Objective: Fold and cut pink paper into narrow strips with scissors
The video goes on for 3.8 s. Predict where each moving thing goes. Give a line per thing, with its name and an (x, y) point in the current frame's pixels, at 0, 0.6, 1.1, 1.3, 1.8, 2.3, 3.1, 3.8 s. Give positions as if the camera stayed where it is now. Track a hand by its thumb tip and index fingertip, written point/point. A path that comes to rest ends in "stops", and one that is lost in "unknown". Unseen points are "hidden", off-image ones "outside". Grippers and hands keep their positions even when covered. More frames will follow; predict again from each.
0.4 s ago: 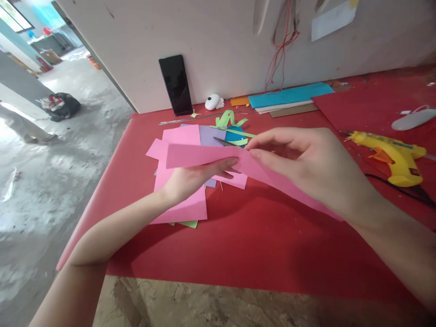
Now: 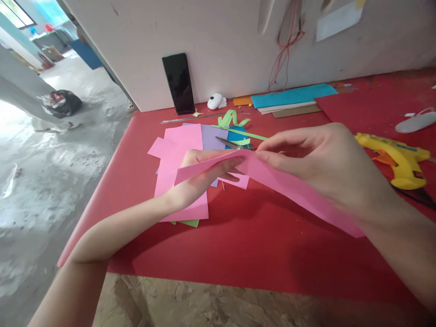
long folded pink paper strip: (259, 169) (213, 129) (178, 142) (171, 139) (130, 82) (187, 125) (206, 131) (175, 104)
scissors with yellow and red handles: (236, 146) (236, 146) (236, 146) (236, 146) (236, 146) (251, 160) (266, 173) (276, 135)
left hand: (245, 156)/(248, 157) (232, 136)/(227, 145) (221, 137)/(216, 147) (218, 134)/(211, 143) (136, 76)/(128, 79) (225, 127)/(224, 142) (220, 130)/(214, 149) (178, 96)/(185, 112)
right hand: (256, 154)/(253, 162) (266, 144)/(262, 146) (256, 151)/(256, 157) (257, 152)/(258, 157) (267, 133)/(263, 140) (235, 155)/(248, 178) (266, 158)/(262, 145) (254, 140)/(257, 138)

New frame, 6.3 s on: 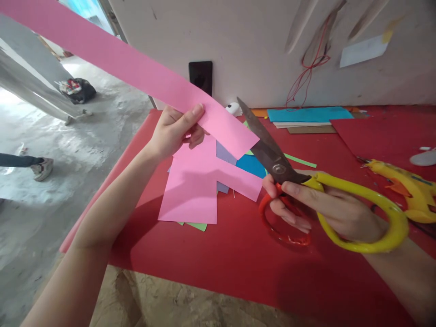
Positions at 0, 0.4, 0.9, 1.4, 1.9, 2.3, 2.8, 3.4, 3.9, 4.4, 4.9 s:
long folded pink paper strip: (140, 69) (173, 86) (157, 81) (162, 96) (152, 94) (158, 100) (173, 104) (172, 110) (192, 94) (217, 75) (200, 78)
scissors with yellow and red handles: (303, 189) (297, 191) (289, 191) (288, 192) (283, 196) (282, 198) (278, 201) (279, 205) (280, 198) (266, 189) (264, 163)
left hand: (203, 104)/(196, 136) (207, 113)/(199, 140) (203, 116)/(196, 143) (214, 126)/(205, 151) (203, 135)/(194, 153) (203, 137)/(190, 152) (202, 141)/(192, 158) (210, 149)/(190, 163) (224, 131)/(201, 158) (225, 114)/(211, 128) (206, 111)/(205, 114)
right hand: (277, 181)/(270, 202) (278, 208)/(265, 206) (269, 188)/(259, 206) (261, 198)/(252, 201) (257, 192)/(254, 211) (258, 192)/(258, 217) (260, 217)/(250, 219) (255, 200)/(249, 220) (254, 191)/(254, 210) (246, 183)/(246, 192) (266, 174)/(265, 167)

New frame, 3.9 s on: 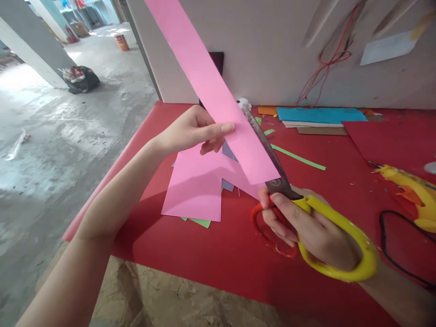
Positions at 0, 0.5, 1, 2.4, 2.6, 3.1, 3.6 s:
long folded pink paper strip: (208, 84) (236, 64) (215, 68) (281, 107) (272, 109) (236, 167) (289, 147)
scissors with yellow and red handles: (294, 200) (277, 189) (272, 163) (317, 193) stops
left hand: (242, 126)/(211, 154) (240, 108)/(223, 123) (218, 105)/(217, 108) unknown
right hand: (267, 191)/(264, 211) (257, 183)/(254, 191) (274, 174)/(273, 167) (278, 183)/(274, 192) (273, 192)/(281, 202) (254, 205)/(294, 205) (289, 170)/(282, 178)

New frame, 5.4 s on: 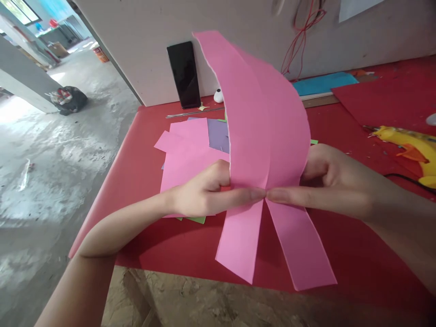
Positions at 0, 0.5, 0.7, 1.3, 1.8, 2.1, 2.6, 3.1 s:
long folded pink paper strip: (267, 150) (261, 142) (263, 165) (266, 160) (274, 165) (272, 161) (263, 151) (263, 126)
left hand: (276, 195)/(232, 205) (276, 184)/(237, 203) (278, 181)/(231, 198) (270, 197)/(230, 205) (273, 182)/(224, 195) (263, 184)/(221, 201) (261, 173)/(223, 185) (255, 172)/(221, 192)
right hand: (259, 199)/(295, 205) (266, 180)/(271, 201) unknown

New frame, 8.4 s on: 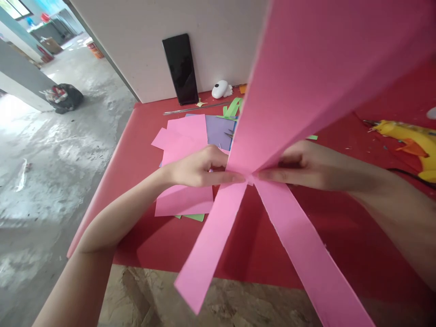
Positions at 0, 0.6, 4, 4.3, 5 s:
long folded pink paper strip: (262, 159) (251, 171) (246, 201) (251, 196) (251, 196)
left hand: (243, 180)/(218, 185) (253, 175)/(209, 186) (249, 195)/(221, 191) (247, 182)/(210, 179) (246, 179)/(210, 184)

